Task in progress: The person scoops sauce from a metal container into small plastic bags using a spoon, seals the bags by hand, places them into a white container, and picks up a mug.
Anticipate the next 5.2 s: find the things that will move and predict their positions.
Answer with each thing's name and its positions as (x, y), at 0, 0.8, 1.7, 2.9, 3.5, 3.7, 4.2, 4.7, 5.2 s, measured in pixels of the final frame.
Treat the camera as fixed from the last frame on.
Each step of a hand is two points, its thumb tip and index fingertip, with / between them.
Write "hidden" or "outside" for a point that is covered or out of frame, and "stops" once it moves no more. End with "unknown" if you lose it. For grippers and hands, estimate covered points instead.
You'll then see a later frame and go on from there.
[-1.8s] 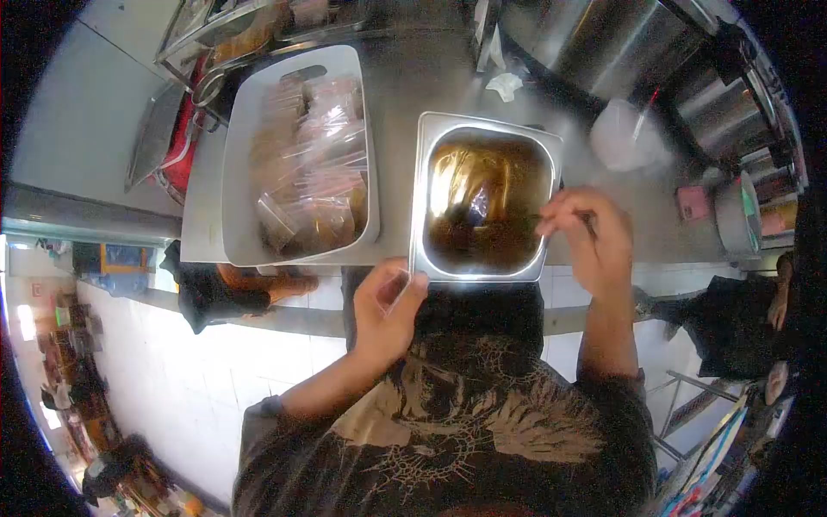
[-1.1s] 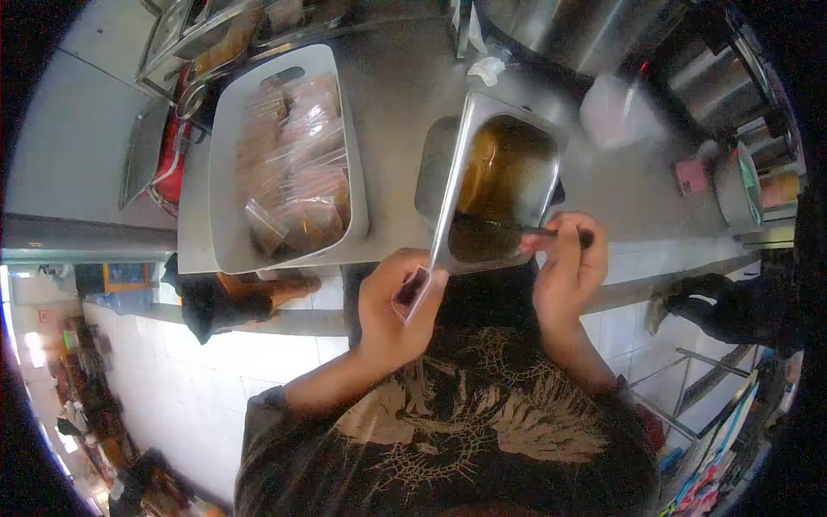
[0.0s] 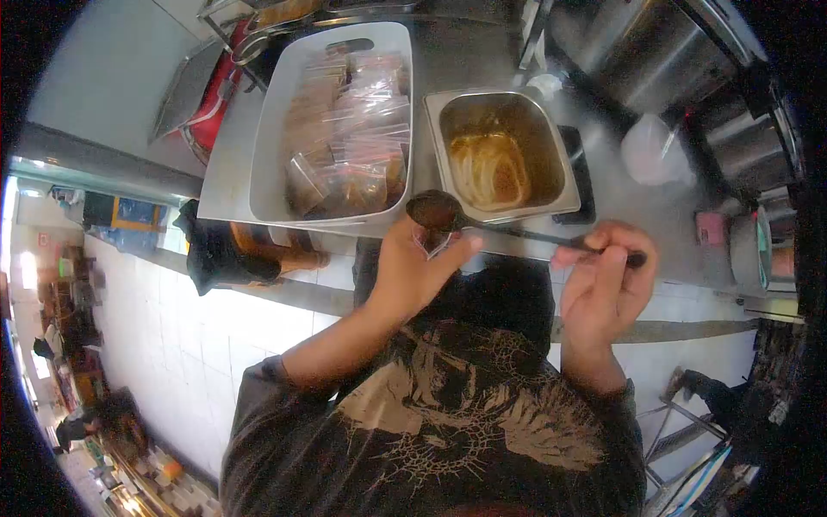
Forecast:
long black spoon: (523, 234) (514, 272) (551, 193) (544, 196) stops
small clear zip bag: (435, 240) (426, 247) (426, 235) (453, 299) (438, 280) (358, 255) (357, 180) (360, 173) hidden
left hand: (475, 240)/(461, 220) (465, 236)/(444, 227) (459, 235)/(445, 233) (440, 299)/(438, 295) (422, 292)/(422, 287) (330, 236)/(332, 232) (340, 191)/(340, 177) (340, 187)/(340, 173) (332, 197)/(323, 178)
right hand: (624, 256)/(617, 229) (596, 346)/(619, 300) (629, 224)/(623, 209) (468, 307)/(477, 295) (453, 295)/(458, 273) (468, 280)/(464, 239) (494, 252)/(494, 230) (466, 270)/(463, 251) (453, 282)/(449, 272)

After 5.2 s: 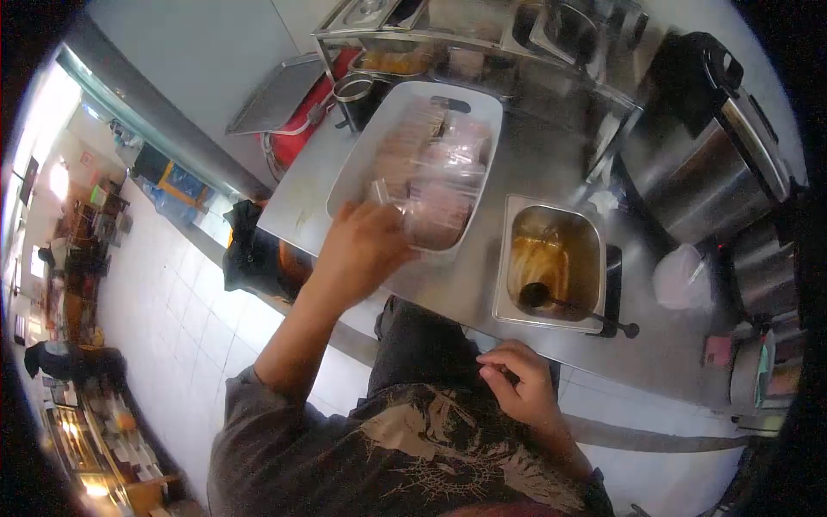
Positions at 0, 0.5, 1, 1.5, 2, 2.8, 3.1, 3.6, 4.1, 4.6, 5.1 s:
square steel sauce pan: (552, 264) (552, 264) (552, 264) (552, 264) (552, 264) (552, 264) (552, 264) (552, 264) (552, 264) (549, 261) (562, 191)
long black spoon: (579, 310) (579, 310) (579, 310) (579, 310) (579, 310) (579, 310) (579, 310) (579, 310) (579, 310) (579, 310) (591, 232)
black mug with steel rim: (358, 97) (357, 95) (334, 114) (244, 267) (92, 348) (74, 349) (119, 348) (228, 118) (329, 116) (347, 116) (350, 113)
left hand: (403, 266)/(402, 247) (345, 109)/(331, 100) (318, 143)/(306, 127) (172, 287)/(160, 251) (112, 421)/(67, 412) (118, 440)/(83, 432) (132, 415)/(102, 399) (208, 159)/(209, 170) (322, 129)/(322, 133) (341, 140)/(344, 140) (297, 154)/(295, 146)
right hand: (488, 368)/(487, 358) (484, 369)/(488, 356) (481, 361)/(482, 349) (478, 361)/(477, 336) (480, 360)/(481, 343) (485, 360)/(484, 345) (487, 362)/(485, 347) (490, 367)/(493, 350) (567, 364)/(579, 355) (607, 304)/(593, 310) (594, 253)/(586, 251)

